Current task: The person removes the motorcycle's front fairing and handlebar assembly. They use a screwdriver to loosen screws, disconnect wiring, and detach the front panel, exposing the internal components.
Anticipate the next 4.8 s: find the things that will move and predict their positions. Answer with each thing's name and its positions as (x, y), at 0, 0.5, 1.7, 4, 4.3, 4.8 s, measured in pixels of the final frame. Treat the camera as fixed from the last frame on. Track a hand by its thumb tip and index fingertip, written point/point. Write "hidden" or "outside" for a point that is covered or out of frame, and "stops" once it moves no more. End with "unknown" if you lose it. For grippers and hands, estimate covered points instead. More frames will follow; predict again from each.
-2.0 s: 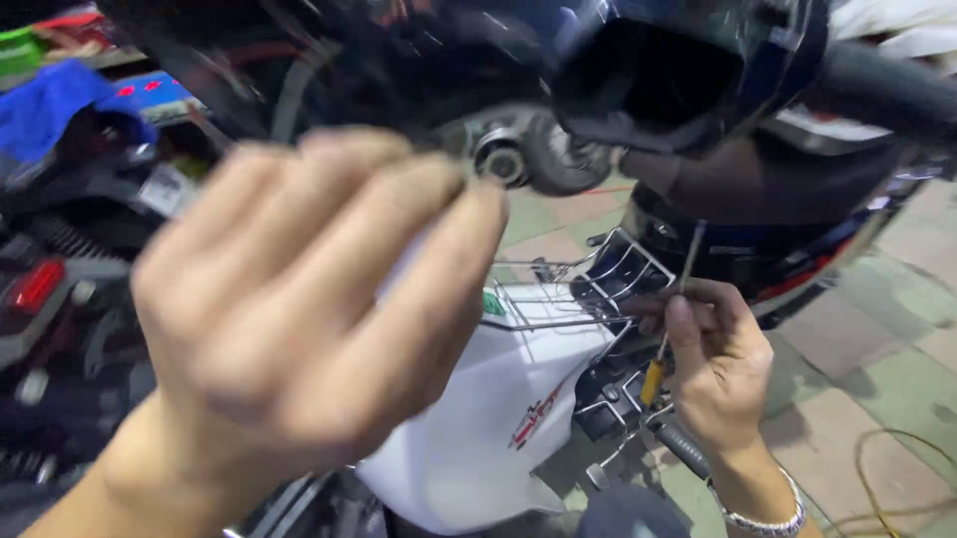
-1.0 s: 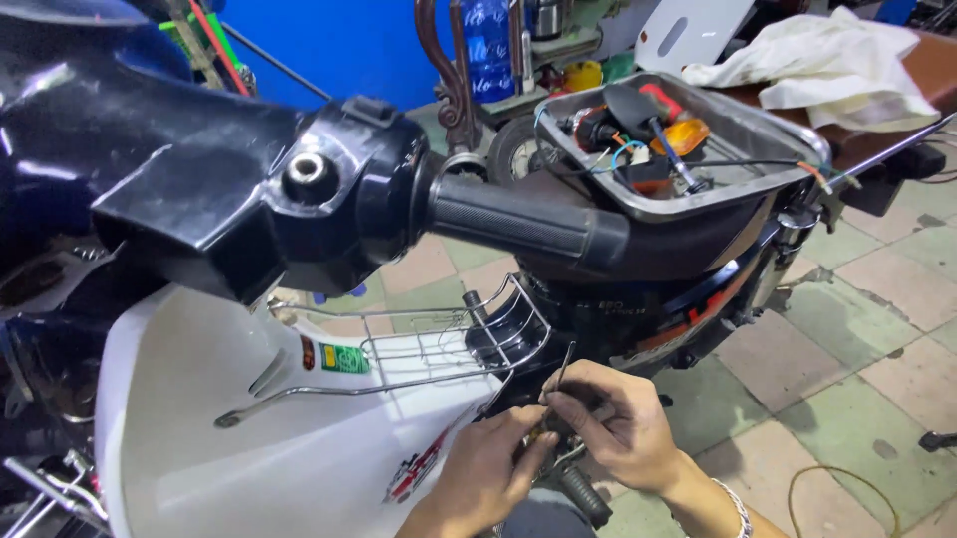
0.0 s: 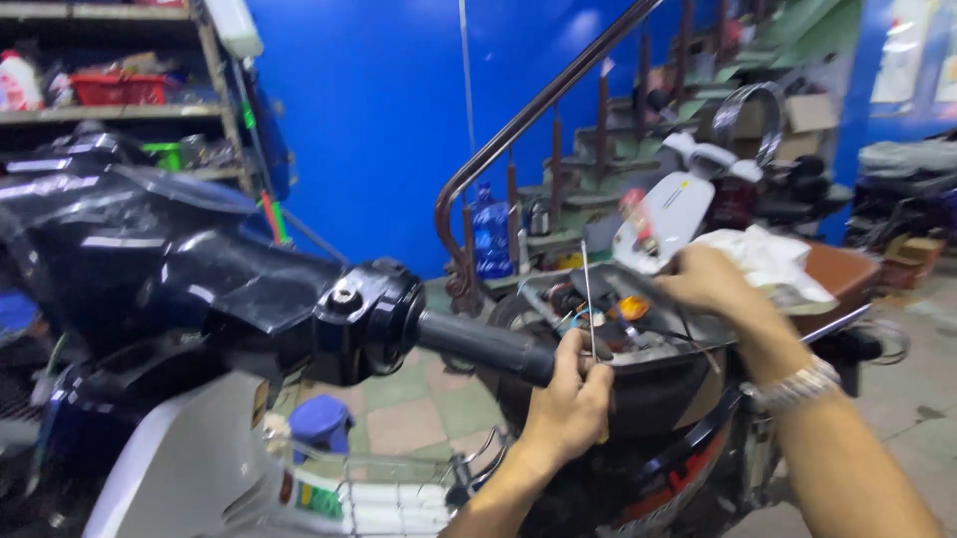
yellow-handled screwdriver: (592, 336) outside hidden hidden hidden hidden
red and gold-handled screwdriver with black shaft: (649, 242) outside (370, 468) (332, 431) (364, 412) (378, 423)
left hand: (595, 372)/(603, 366) outside unknown
right hand: (652, 287)/(664, 297) outside (364, 525)/(365, 466) (287, 475)/(305, 430) (325, 399)/(342, 369) (302, 302)/(301, 311)

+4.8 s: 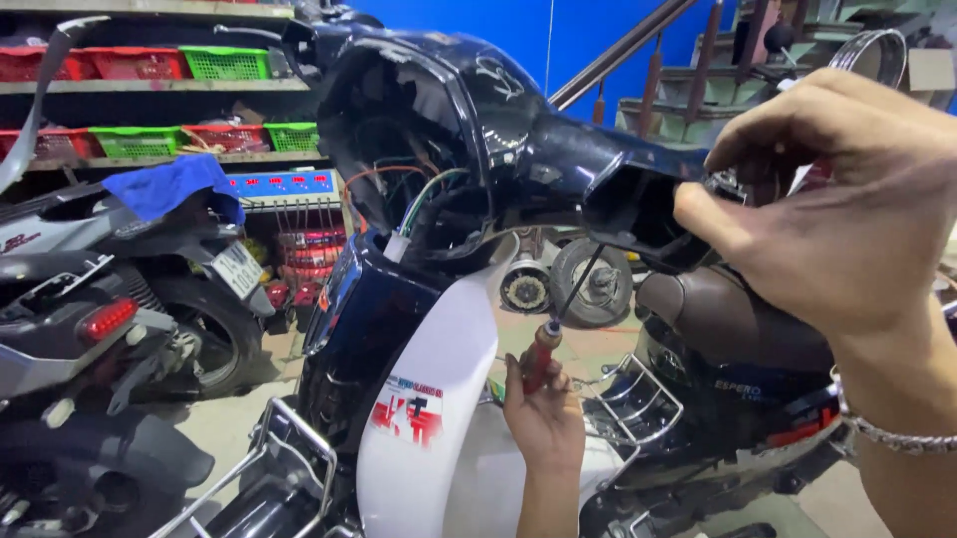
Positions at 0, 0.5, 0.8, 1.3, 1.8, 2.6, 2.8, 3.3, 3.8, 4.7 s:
red and gold-handled screwdriver with black shaft: (555, 324) (541, 312) (548, 307) (557, 308) (544, 312) (535, 287) (534, 285) (535, 284) (538, 285) (543, 286)
left hand: (511, 361)/(530, 351) (517, 360)/(530, 344) (525, 365)/(515, 350) (529, 379)/(531, 355) (529, 385)/(529, 362) (504, 351)/(506, 337) (499, 346)/(502, 331) (498, 342)/(507, 334) (505, 343)/(509, 333) (503, 345)/(513, 327)
right hand: (697, 159)/(716, 164) (543, 306)/(537, 293) (549, 295)/(545, 295) (560, 294)/(554, 294) (547, 301)/(542, 295) (543, 275)/(541, 266) (541, 272)/(537, 269) (539, 272)/(535, 266) (538, 271)/(536, 269) (509, 320)/(538, 298)

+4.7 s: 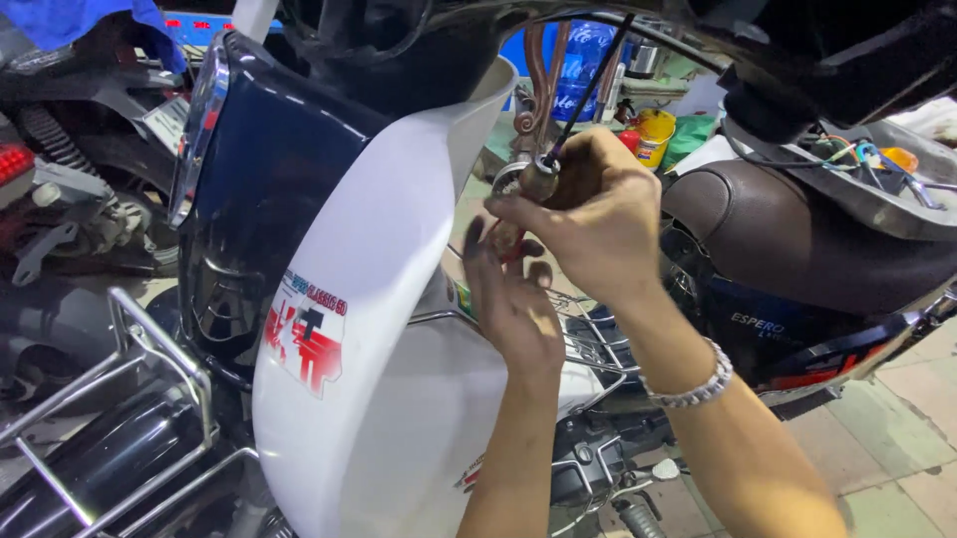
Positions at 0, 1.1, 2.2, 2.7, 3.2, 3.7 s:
red and gold-handled screwdriver with black shaft: (550, 161) (552, 165) (557, 167) (563, 174) (563, 196) (582, 314)
left hand: (482, 243)/(500, 221) (499, 262)/(503, 240) (482, 243)/(542, 243) (495, 243)/(525, 245) (513, 262)/(532, 264) (532, 375)/(543, 373)
right hand: (494, 205)/(541, 174) (507, 177)/(558, 154) (562, 100)/(552, 104) (580, 96)/(570, 103) (581, 107)/(588, 86) (689, 138)/(654, 157)

